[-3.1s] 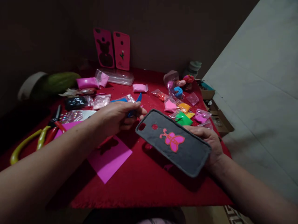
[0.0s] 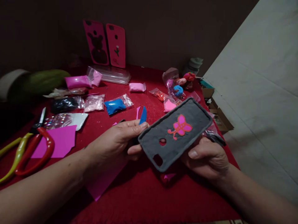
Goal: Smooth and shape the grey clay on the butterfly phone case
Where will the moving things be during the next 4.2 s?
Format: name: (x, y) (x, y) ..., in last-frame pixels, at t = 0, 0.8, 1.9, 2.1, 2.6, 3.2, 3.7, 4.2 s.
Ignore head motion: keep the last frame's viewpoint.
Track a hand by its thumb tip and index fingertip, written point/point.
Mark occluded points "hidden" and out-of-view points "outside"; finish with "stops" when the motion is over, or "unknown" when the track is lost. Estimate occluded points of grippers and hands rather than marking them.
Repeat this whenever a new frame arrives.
grey clay phone case with pink butterfly: (176, 134) (176, 140) (177, 144) (176, 145) (175, 146) (175, 147) (174, 149) (173, 151)
blue plastic sculpting knife: (141, 123) (145, 125) (147, 128) (150, 130) (150, 131) stops
left hand: (150, 124)/(148, 142) (144, 130)/(149, 132) (145, 130)/(153, 125) (146, 132)/(154, 126) (148, 133)/(154, 129) stops
right hand: (191, 157)/(180, 127) (191, 144)/(176, 123) (192, 143)/(180, 129) (191, 145)/(181, 132) (191, 146)/(172, 125) (191, 147)/(179, 134) (190, 149)/(178, 136) (190, 153)/(174, 138)

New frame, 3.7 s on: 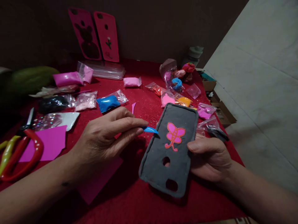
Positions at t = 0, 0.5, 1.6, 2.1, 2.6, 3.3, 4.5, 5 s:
grey clay phone case with pink butterfly: (169, 149) (169, 150) (170, 162) (169, 165) (166, 172) (158, 168) (157, 167) (158, 172)
blue plastic sculpting knife: (145, 129) (145, 130) (138, 120) (137, 120) (138, 121) (137, 117) (107, 102) hidden
left hand: (140, 131)/(149, 127) (141, 131)/(149, 127) (139, 122)/(142, 121) (147, 124)/(146, 128) (148, 123)/(140, 134) (143, 121)/(142, 128) (118, 107)/(122, 113) (129, 116)/(126, 116)
right hand: (188, 149)/(174, 133) (187, 153)/(170, 136) (186, 164)/(160, 145) (185, 169)/(155, 147) (180, 175)/(156, 158) (172, 130)/(155, 116) (164, 129)/(148, 120) (166, 132)/(149, 122)

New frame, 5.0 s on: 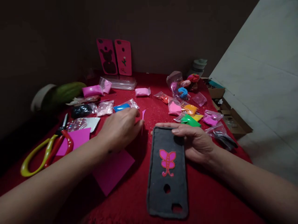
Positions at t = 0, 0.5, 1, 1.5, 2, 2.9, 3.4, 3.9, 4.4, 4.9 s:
left hand: (141, 121)/(138, 120) (156, 116)/(154, 111) (148, 121)/(149, 123) (150, 123)/(150, 126) (150, 121)/(150, 125) (150, 122)/(149, 124) (150, 124)/(149, 127) stops

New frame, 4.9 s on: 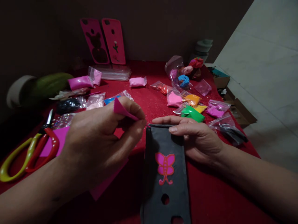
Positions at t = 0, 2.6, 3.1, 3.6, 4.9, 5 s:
grey clay phone case with pink butterfly: (166, 175) (167, 177) (169, 184) (169, 187) (162, 182) (162, 181)
pink plastic sculpting tool: (129, 114) hidden hidden (149, 132) (150, 124) (149, 124)
right hand: (169, 134)/(155, 122) (169, 133)/(156, 124) (169, 135)/(157, 127) (161, 136)/(155, 134) (160, 133)/(165, 129) (160, 132)/(164, 129)

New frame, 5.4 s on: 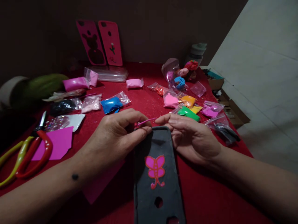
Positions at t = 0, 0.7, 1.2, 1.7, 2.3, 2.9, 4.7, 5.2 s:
grey clay phone case with pink butterfly: (157, 176) (154, 177) (155, 178) (156, 171) (151, 153) (169, 156) (185, 168) (183, 171)
pink plastic sculpting tool: (142, 123) (146, 125) (149, 125) (140, 114) (123, 106) (128, 113) hidden (117, 126)
left hand: (151, 127)/(150, 132) (152, 126)/(155, 122) (154, 124)/(154, 123) (150, 120)/(147, 124) (147, 119)/(144, 114) (147, 111)/(145, 111) unknown
right hand: (168, 125)/(161, 122) (165, 120)/(154, 118) (168, 116)/(160, 121) (169, 115)/(157, 115) (164, 120)/(161, 123) (165, 117)/(164, 118) (165, 133)/(161, 135) (163, 145)/(159, 146)

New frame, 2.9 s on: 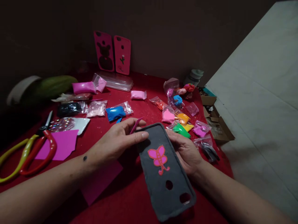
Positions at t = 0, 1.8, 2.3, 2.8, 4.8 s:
grey clay phone case with pink butterfly: (163, 169) (175, 180) (174, 182) (175, 186) (173, 187)
pink plastic sculpting tool: (134, 128) hidden (131, 145) (134, 158) hidden
right hand: (163, 135)/(163, 135) (162, 148)/(159, 150) (160, 159)/(156, 159) (161, 163)/(154, 166) (158, 156)/(162, 163)

